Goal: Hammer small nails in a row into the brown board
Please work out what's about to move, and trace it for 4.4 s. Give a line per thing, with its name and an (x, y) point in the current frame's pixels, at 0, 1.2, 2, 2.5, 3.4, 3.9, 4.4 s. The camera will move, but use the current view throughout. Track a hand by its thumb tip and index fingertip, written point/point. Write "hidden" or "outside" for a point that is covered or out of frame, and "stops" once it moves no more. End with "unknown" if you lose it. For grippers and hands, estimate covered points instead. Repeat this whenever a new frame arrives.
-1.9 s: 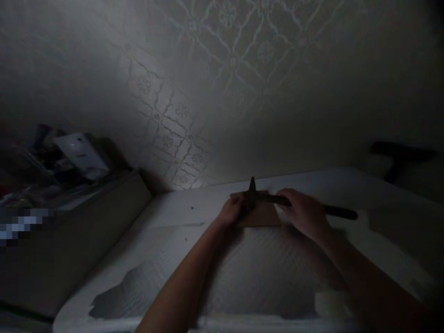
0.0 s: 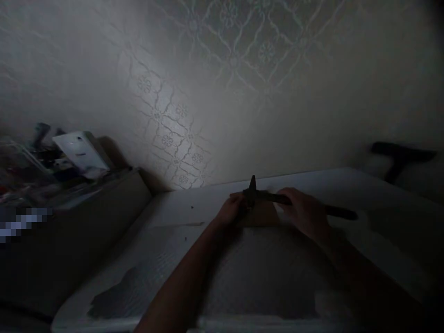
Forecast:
black-handled hammer: (295, 202) (297, 205) (297, 207) (296, 206) (304, 208) stops
left hand: (244, 198)/(249, 205) (248, 206)/(250, 206) (252, 222)/(252, 208) (251, 228)/(253, 205) (253, 228)/(253, 205) (228, 196)/(229, 197) (194, 209)/(194, 206)
right hand: (283, 202)/(277, 198) (283, 204)/(279, 201) (283, 207)/(279, 203) (283, 205)/(278, 201) (288, 204)/(286, 201) (290, 206)/(289, 206) (287, 199)/(284, 199)

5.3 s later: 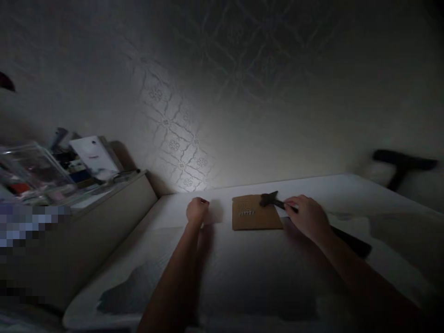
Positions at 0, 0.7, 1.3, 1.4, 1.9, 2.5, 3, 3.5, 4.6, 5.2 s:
black-handled hammer: (305, 215) (306, 216) (306, 216) (306, 216) (306, 216) (306, 216) (306, 216) (306, 216) (307, 215) (305, 205)
small metal nail: (207, 202) (255, 204) (257, 208) stops
left hand: (207, 204)/(207, 204) (256, 207)/(257, 207) (256, 212)/(257, 212) (257, 212)/(257, 212) (256, 211)/(257, 212) (257, 212)/(257, 213) (256, 212)/(258, 212) (257, 212)/(257, 212) (255, 202)/(258, 213) (260, 210)/(254, 203)

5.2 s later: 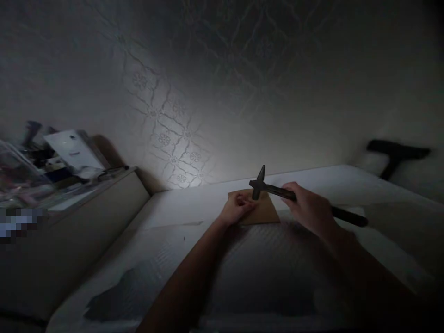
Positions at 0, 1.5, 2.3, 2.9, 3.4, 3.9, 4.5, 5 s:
left hand: (257, 204)/(250, 197) (252, 211)/(251, 201) stops

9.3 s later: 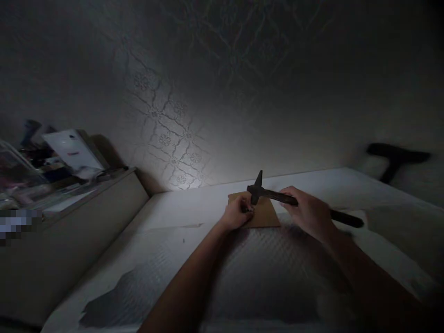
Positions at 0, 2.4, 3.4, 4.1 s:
black-handled hammer: (300, 202) (299, 205) (302, 203) (373, 193)
brown board: (255, 210) (255, 210) (252, 210) (311, 203)
left hand: (251, 215)/(251, 206) (251, 216)/(250, 205) (240, 235)/(242, 202) (315, 229)/(287, 197)
right hand: (284, 203)/(280, 198) (283, 205)/(279, 200) (286, 201)/(282, 195) (357, 187)/(353, 191)

